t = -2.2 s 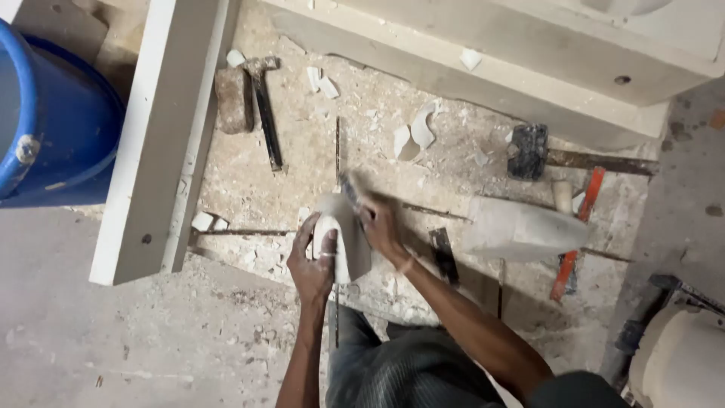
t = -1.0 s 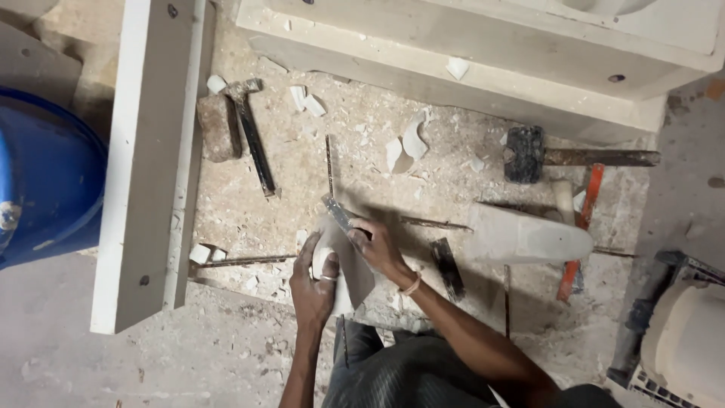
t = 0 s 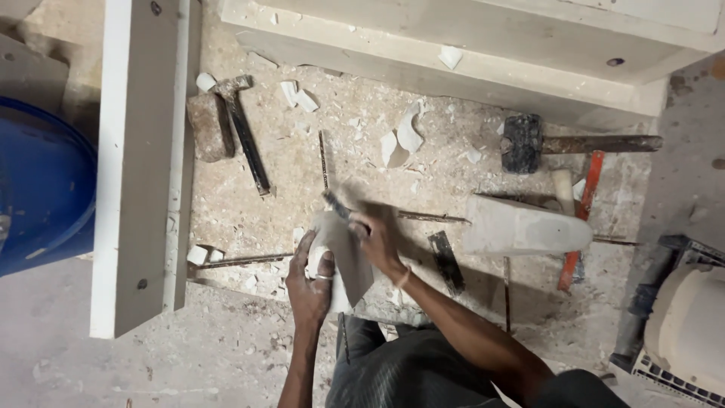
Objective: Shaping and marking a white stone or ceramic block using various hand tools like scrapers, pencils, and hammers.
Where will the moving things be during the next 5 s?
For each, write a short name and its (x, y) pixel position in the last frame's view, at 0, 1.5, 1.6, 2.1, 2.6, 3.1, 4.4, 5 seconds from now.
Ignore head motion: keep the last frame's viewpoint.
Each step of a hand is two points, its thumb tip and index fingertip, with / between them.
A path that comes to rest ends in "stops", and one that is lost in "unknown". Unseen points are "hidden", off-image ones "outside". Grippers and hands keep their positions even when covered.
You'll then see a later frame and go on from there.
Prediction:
white tapered block with protruding metal rod: (342, 261) (341, 259) (342, 256) (336, 255) (333, 257) (330, 252) (317, 245) (325, 245)
flat dark metal scraper blade: (347, 216) (352, 234) (353, 220) (325, 208) (325, 226) (323, 208) (305, 207) (326, 203)
left hand: (329, 255)/(312, 233) (329, 252)/(312, 231) (329, 250)/(310, 231) (329, 245)/(287, 232) (330, 244)/(289, 232) (328, 238)/(303, 228) (326, 232)/(257, 249) (321, 237)/(265, 243)
right hand: (353, 228)/(351, 220) (352, 228)/(348, 224) (357, 225)/(356, 221) (332, 212)/(322, 212) (337, 218)/(327, 213) (329, 211)/(323, 208) (312, 206)/(300, 210) (339, 207)/(328, 202)

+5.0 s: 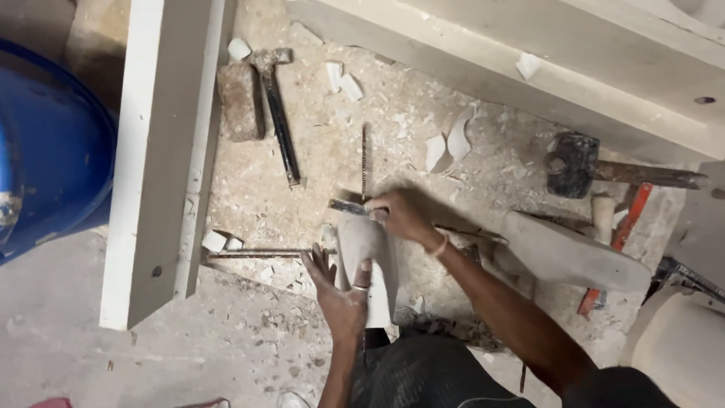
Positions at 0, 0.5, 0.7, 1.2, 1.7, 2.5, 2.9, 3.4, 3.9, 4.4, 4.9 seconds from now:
white tapered block with protruding metal rod: (367, 265) (370, 268) (370, 270) (375, 279) (373, 275) (374, 279) (376, 284) (376, 285) (369, 281) (327, 288) (337, 276)
flat dark metal scraper blade: (362, 211) (362, 249) (362, 251) (370, 224) (377, 216) (381, 224) (386, 247) (389, 261) (389, 274) (348, 294) (333, 233)
left hand: (369, 261)/(298, 252) (378, 269)/(312, 239) (385, 280)/(318, 236) (382, 277)/(348, 239) (374, 277)/(352, 248) (373, 276)/(347, 245) (360, 270)/(351, 249) (359, 270)/(351, 249) (332, 261)/(350, 244) (339, 318)/(338, 281) (321, 240)/(323, 233)
right hand: (376, 217)/(365, 209) (374, 250)/(366, 247) (374, 248)/(362, 246) (376, 224)/(369, 215) (381, 221)/(379, 215) (385, 236)/(386, 242) (387, 249)/(386, 242) (388, 259)/(390, 245) (389, 277)/(387, 262) (353, 291)/(355, 270) (366, 263)/(366, 244)

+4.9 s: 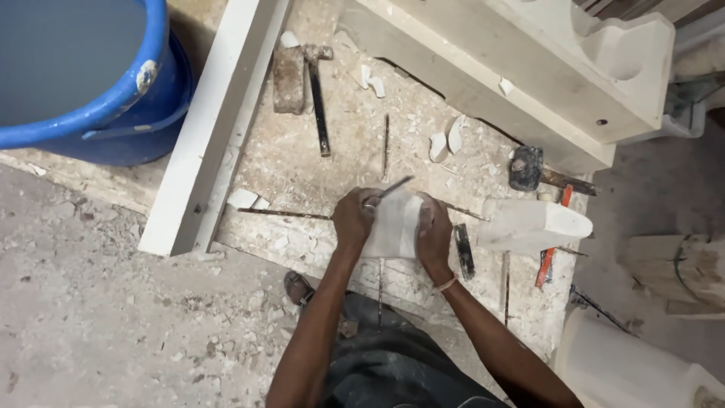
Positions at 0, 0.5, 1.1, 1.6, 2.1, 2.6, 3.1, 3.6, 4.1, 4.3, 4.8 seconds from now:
white tapered block with protruding metal rod: (393, 224) (387, 222) (392, 217) (390, 216) stops
flat dark metal scraper blade: (386, 192) (377, 205) (378, 199) (383, 205) (390, 219) (387, 226) (380, 226) (357, 219) (352, 220) (376, 229) (386, 226)
left hand: (374, 198)/(377, 191) (361, 227)/(367, 222) (369, 224)/(371, 203) (369, 230)/(375, 211) (371, 241)/(380, 233) (365, 251)/(378, 236) (373, 242)/(376, 228) (353, 245)/(362, 240) (347, 239)/(346, 224) (357, 245)/(360, 233) (377, 244)/(376, 232)

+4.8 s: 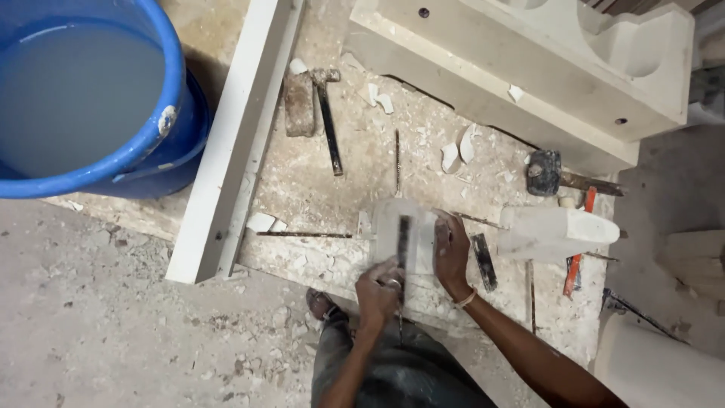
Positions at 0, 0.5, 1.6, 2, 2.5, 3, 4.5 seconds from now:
white tapered block with protruding metal rod: (404, 238) (407, 237) (402, 233) (401, 240) (402, 239) (398, 241) (370, 252)
flat dark metal scraper blade: (402, 250) (389, 246) (392, 222) (377, 244) (379, 256) (368, 247) (336, 252)
left hand: (395, 270)/(392, 257) (383, 267)/(390, 255) (380, 244)/(379, 234) (364, 264)/(366, 250) (365, 268)/(367, 259) (359, 263)/(363, 261) (339, 263)/(338, 251)
right hand: (439, 220)/(435, 211) (438, 220)/(433, 211) (441, 222)/(433, 209) (436, 223)/(431, 213) (435, 221)/(431, 214) (434, 223)/(429, 216) (344, 252)/(337, 251)

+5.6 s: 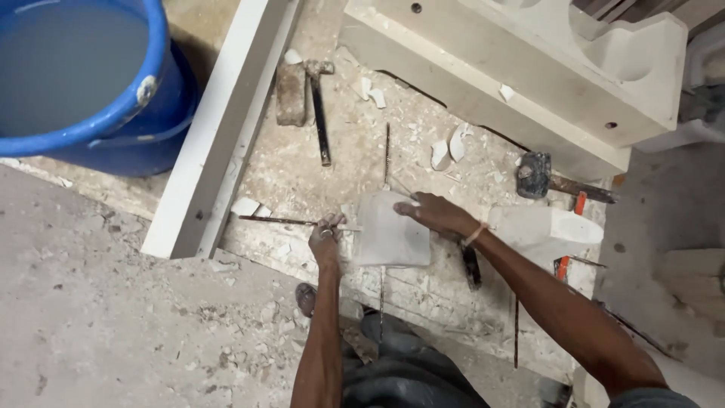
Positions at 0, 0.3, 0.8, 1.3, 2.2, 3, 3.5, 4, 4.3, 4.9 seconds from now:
white tapered block with protruding metal rod: (392, 229) (401, 221) (416, 241) (432, 242) (430, 238) (428, 239) (425, 235) (423, 236) (424, 237) (420, 242)
flat dark metal scraper blade: (410, 195) (449, 194) (440, 229) (419, 205) (415, 225) (408, 218) (401, 205) (399, 230) (405, 229) (444, 258)
left hand: (324, 219)/(332, 212) (339, 194)/(348, 193) (393, 220)/(396, 218) (401, 251)/(380, 240) (400, 247)/(382, 232) (400, 244)/(382, 230) (396, 246)/(379, 232) (397, 243)/(381, 228) (396, 244)/(380, 229) (404, 237)/(414, 228)
right hand: (397, 210)/(412, 208) (437, 205)/(425, 204) (439, 232)/(434, 229) (422, 207)/(422, 197) (410, 223)/(405, 217) (404, 221)/(402, 217) (398, 202)/(396, 200) (402, 227)/(399, 221) (408, 221)/(402, 218) (445, 248)/(440, 248)

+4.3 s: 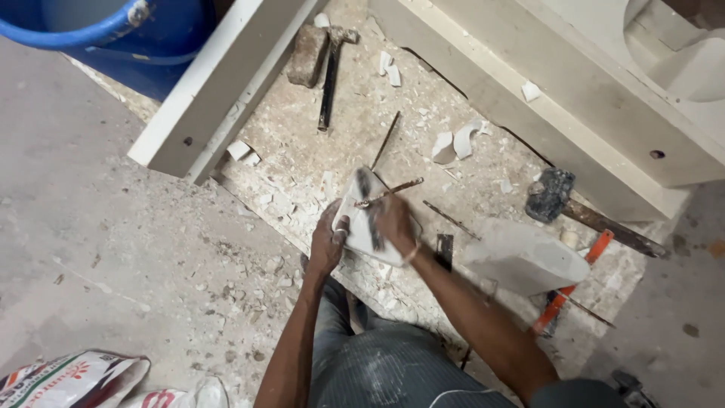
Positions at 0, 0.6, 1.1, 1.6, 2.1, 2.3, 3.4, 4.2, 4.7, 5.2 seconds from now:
white tapered block with protruding metal rod: (372, 219) (372, 224) (380, 219) (387, 222) (383, 215) (381, 214) (382, 217) (383, 220) (381, 219) (390, 225)
flat dark metal scraper blade: (370, 210) (403, 252) (407, 245) (428, 215) (416, 176) (409, 174) (422, 179) (399, 174) (424, 227) (444, 244)
left hand: (341, 216)/(338, 200) (358, 214)/(371, 208) (364, 212)/(372, 201) (370, 214)/(376, 200) (372, 205)/(365, 193) (370, 206)/(364, 188) (360, 209)/(368, 188) (361, 212)/(372, 187) (362, 207)/(368, 197) (369, 213)/(364, 202)
right hand: (375, 202)/(372, 198) (404, 241)/(405, 241) (412, 236)/(409, 237) (431, 198)/(428, 206) (429, 150)/(422, 167) (424, 148)/(415, 163) (434, 150)/(423, 169) (400, 153)/(393, 169) (423, 202)/(413, 224) (435, 257)/(456, 237)

